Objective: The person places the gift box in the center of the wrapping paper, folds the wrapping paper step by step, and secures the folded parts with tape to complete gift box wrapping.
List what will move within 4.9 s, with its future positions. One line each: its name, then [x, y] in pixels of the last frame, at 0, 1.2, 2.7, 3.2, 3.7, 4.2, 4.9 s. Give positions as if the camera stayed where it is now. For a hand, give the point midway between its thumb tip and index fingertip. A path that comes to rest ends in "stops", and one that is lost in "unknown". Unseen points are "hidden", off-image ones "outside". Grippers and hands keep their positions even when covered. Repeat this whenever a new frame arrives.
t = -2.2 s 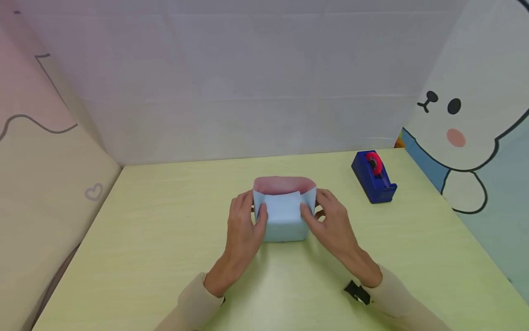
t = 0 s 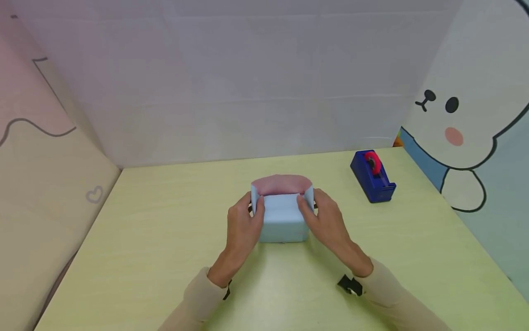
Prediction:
left hand: [261, 201] [262, 203] [260, 196] [258, 192] [266, 211] [275, 215] [276, 216]
right hand: [301, 201] [301, 201] [304, 197] [297, 214] stops

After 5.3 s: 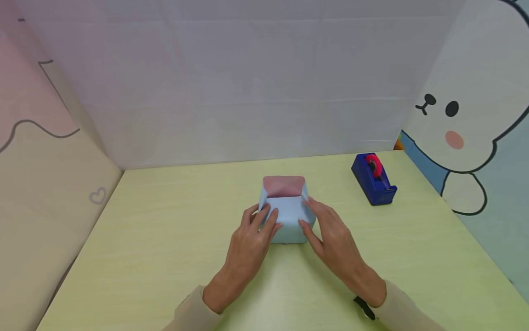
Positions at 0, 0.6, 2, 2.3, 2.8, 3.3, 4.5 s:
left hand: [278, 218] [278, 218] [278, 218] [278, 218] [278, 218] [278, 217] [267, 204]
right hand: [302, 213] [300, 215] [294, 205] [295, 207] [299, 216] [295, 219] [293, 218]

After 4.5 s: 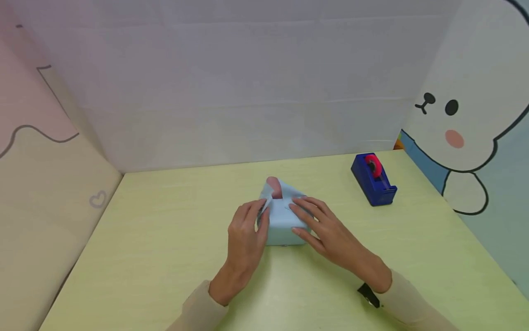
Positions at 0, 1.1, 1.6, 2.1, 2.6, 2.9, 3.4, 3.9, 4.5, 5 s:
left hand: [265, 207] [277, 210] [286, 216] [288, 216] [290, 218] [291, 219] stops
right hand: [292, 220] [292, 219] [292, 219] [293, 211] [292, 194] [286, 192] [285, 191] [283, 188] [278, 188] [275, 191]

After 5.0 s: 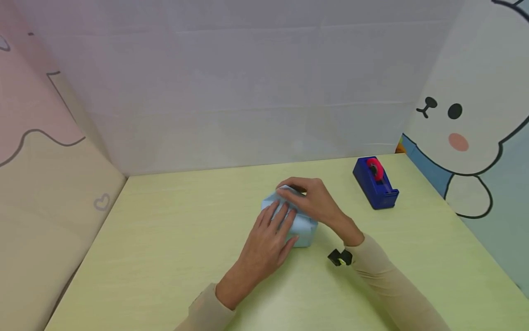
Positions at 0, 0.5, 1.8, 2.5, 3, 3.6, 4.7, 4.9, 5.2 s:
left hand: [294, 225] [295, 228] [292, 218] [276, 206] [273, 203] [276, 209] [284, 223] stops
right hand: [277, 193] [283, 197] [296, 200] [297, 201] [298, 201] [298, 203] [300, 207] [300, 207] [300, 214]

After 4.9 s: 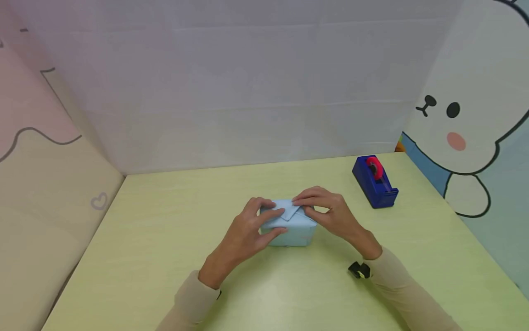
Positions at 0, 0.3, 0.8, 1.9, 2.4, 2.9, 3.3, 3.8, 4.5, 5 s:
right hand: [299, 206] [298, 214] [295, 223] [297, 224] [297, 223] [307, 217] [314, 213] [328, 207] [355, 196] [374, 192]

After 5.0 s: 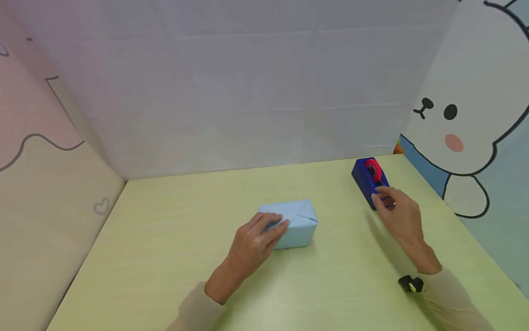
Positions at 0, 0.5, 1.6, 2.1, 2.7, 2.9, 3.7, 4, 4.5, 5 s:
right hand: [374, 193] [388, 191] [386, 189] [389, 191] [390, 198] [390, 198] [385, 200] [384, 199] [384, 202] [377, 207]

